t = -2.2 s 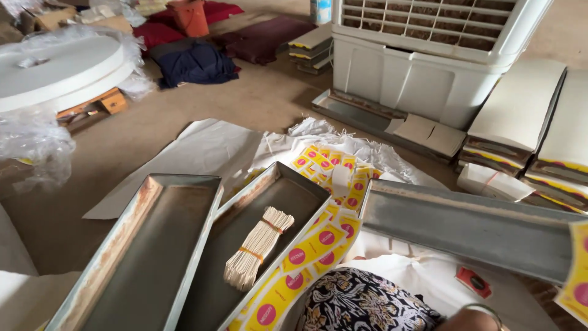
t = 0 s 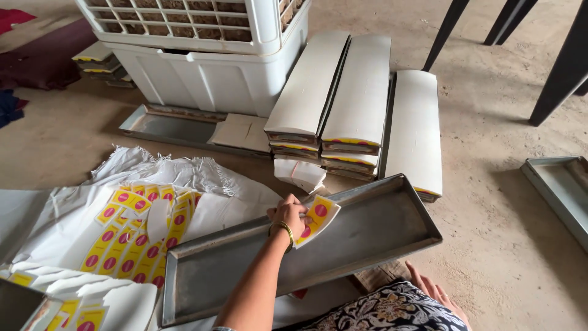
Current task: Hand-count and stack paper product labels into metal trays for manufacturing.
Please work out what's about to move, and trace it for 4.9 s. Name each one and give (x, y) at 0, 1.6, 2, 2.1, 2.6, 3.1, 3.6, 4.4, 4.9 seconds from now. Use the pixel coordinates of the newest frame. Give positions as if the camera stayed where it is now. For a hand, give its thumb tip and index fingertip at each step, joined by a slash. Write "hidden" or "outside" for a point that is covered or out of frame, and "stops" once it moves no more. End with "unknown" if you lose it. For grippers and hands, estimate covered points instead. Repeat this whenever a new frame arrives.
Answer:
stack of yellow Nescafe labels: (312, 221) (228, 299) (274, 259) (272, 258) (263, 257) (227, 298) outside outside outside
long empty grey metal tray: (299, 253) outside stops
small bunch of yellow labels: hidden hidden hidden hidden (158, 212) outside outside outside outside
left hand: (311, 222)/(308, 216) outside/(201, 317) (168, 205)/(175, 207) (172, 221)/(187, 202) (163, 219)/(166, 213) outside outside outside outside
right hand: (406, 315)/(407, 286) (216, 293)/(208, 300) (267, 246)/(263, 242) (265, 244)/(264, 240) (254, 242)/(254, 239) (213, 282)/(203, 283) outside outside outside

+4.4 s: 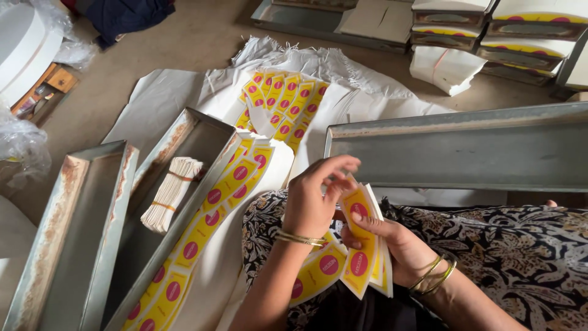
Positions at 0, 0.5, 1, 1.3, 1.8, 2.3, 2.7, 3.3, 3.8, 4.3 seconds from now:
stack of yellow Nescafe labels: (366, 239) (356, 256) (369, 241) (359, 241) (358, 224) (390, 218) (403, 221) (397, 215) (406, 217) (390, 229)
small bunch of yellow labels: (318, 270) (318, 270) (302, 262) (316, 253) (330, 259) (343, 238) (337, 223) (330, 204) (363, 209) (337, 196)
left hand: (347, 183)/(352, 164) (322, 220)/(325, 194) (290, 285)/(283, 273) (299, 264)/(300, 249) (241, 245)/(263, 238) (281, 240)/(281, 234) (316, 231)/(320, 228) (276, 183)/(253, 152) (293, 222)/(294, 226) (307, 215)/(306, 202)
right hand: (360, 215)/(341, 223) (340, 249)/(328, 240) (357, 227)/(340, 218) (341, 232)/(336, 226) (336, 229)/(332, 212) (361, 216)/(370, 199) (369, 215)/(388, 193) (360, 212)/(375, 188) (381, 201)/(388, 185) (394, 192)/(369, 192)

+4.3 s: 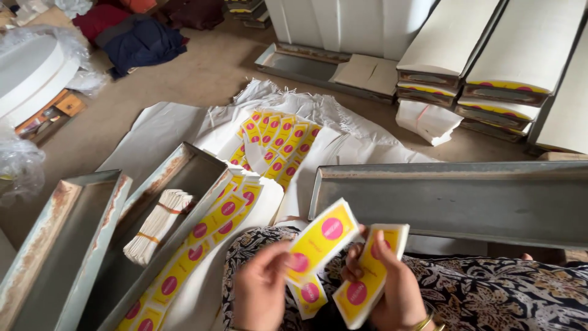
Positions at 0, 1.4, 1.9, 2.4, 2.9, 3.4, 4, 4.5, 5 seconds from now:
stack of yellow Nescafe labels: (371, 274) (341, 288) (342, 289) (356, 267) (364, 246) (369, 261) (362, 285) (353, 294) (370, 268)
single yellow Nescafe label: (307, 285) (308, 264) (307, 245) (298, 249) (309, 256) (296, 281) (362, 287) (353, 296) (378, 305)
left hand: (290, 256)/(290, 242) (308, 233)/(296, 233) (305, 214)/(299, 218) (258, 211)/(259, 221) (275, 234)/(275, 234) (257, 237)/(261, 233) (350, 234)/(348, 230) (325, 248)/(328, 248) (334, 257)/(323, 259)
right hand: (375, 236)/(351, 235) (325, 282)/(313, 272) (327, 282)/(317, 272) (349, 250)/(340, 243) (336, 261)/(340, 237) (368, 238)/(348, 225) (357, 259)/(345, 265) (347, 282)/(330, 271) (379, 259)/(333, 285)

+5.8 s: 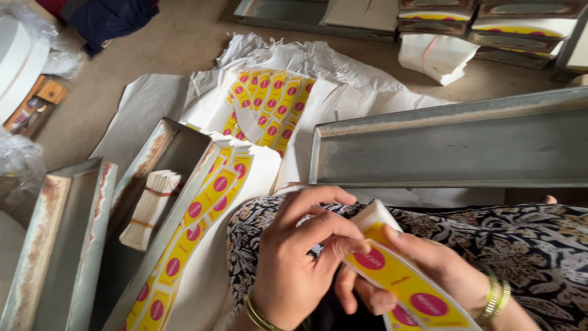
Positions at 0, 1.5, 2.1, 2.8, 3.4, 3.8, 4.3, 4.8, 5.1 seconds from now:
stack of yellow Nescafe labels: (386, 244) (353, 151) (371, 153) (375, 149) (359, 157) (321, 252) (342, 236) (400, 280) (360, 290)
bunch of white-backed labels: hidden (335, 117) (335, 117) (345, 122) (310, 152) (284, 286) (290, 281) (260, 304) (260, 304)
left hand: (360, 236)/(350, 234) (281, 116)/(293, 93) (282, 139)/(283, 129) (345, 128)/(330, 123) (287, 132)/(286, 130) (256, 280)/(244, 260) outside/(255, 279) outside (342, 309)/(345, 290)
right hand: (388, 229)/(350, 271) (338, 160)/(340, 147) (355, 143)/(354, 134) (366, 132)/(365, 126) (355, 136)/(346, 137) (288, 246)/(294, 242) (309, 244)/(314, 220) (398, 295)/(388, 233) (376, 266)/(342, 237)

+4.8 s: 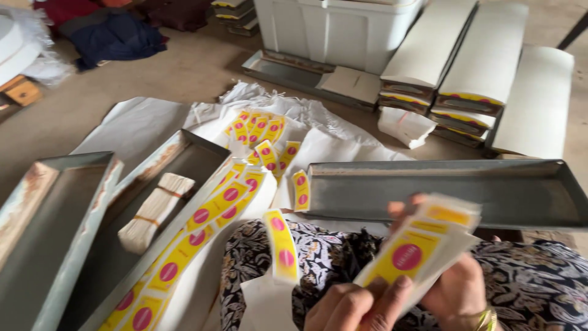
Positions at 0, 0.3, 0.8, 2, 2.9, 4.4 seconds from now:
stack of yellow Nescafe labels: (432, 239) (379, 272) (378, 285) (323, 271) (324, 276) (370, 275)
bunch of white-backed labels: (271, 303) (271, 303) (271, 303) (282, 299) (293, 285) hidden
left hand: (392, 285)/(383, 289) (364, 287)/(375, 262) (350, 302)/(355, 277) (269, 291)/(258, 260) (246, 229)/(245, 221) (349, 248)/(359, 252)
right hand: (436, 244)/(417, 209) (398, 244)/(359, 231) (389, 238)/(353, 249) (301, 264)/(306, 248) (306, 301)/(302, 276) (361, 238)/(333, 250)

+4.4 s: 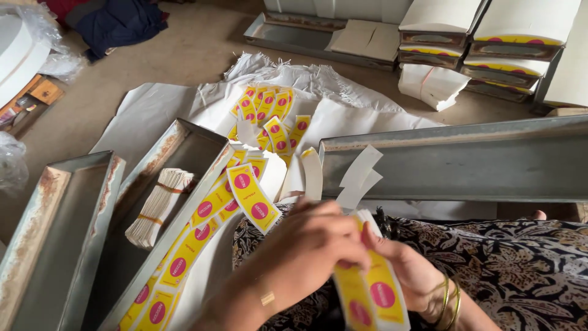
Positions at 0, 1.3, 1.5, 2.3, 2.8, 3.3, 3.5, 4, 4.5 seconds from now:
stack of yellow Nescafe labels: (380, 274) (409, 216) (399, 239) (423, 217) (413, 227) (401, 214) (390, 222) (394, 220) (396, 214)
white-backed yellow label: (360, 188) (360, 188) (360, 188) (360, 188) (348, 169) (389, 212) (391, 212) hidden hidden
white-backed yellow label: (360, 165) (360, 165) (360, 165) (360, 165) (360, 165) (360, 165) (360, 165) (334, 161) (402, 197)
left hand: (346, 254)/(357, 261) (351, 188)/(350, 183) (351, 221)/(371, 210) unknown
right hand: (369, 233)/(339, 246) (404, 187)/(385, 190) (402, 191)/(364, 208) (424, 193)/(413, 179) (409, 202)/(411, 192) (406, 181)/(379, 185) (382, 201)/(369, 195) (383, 209)/(374, 195) (391, 194)/(365, 200)

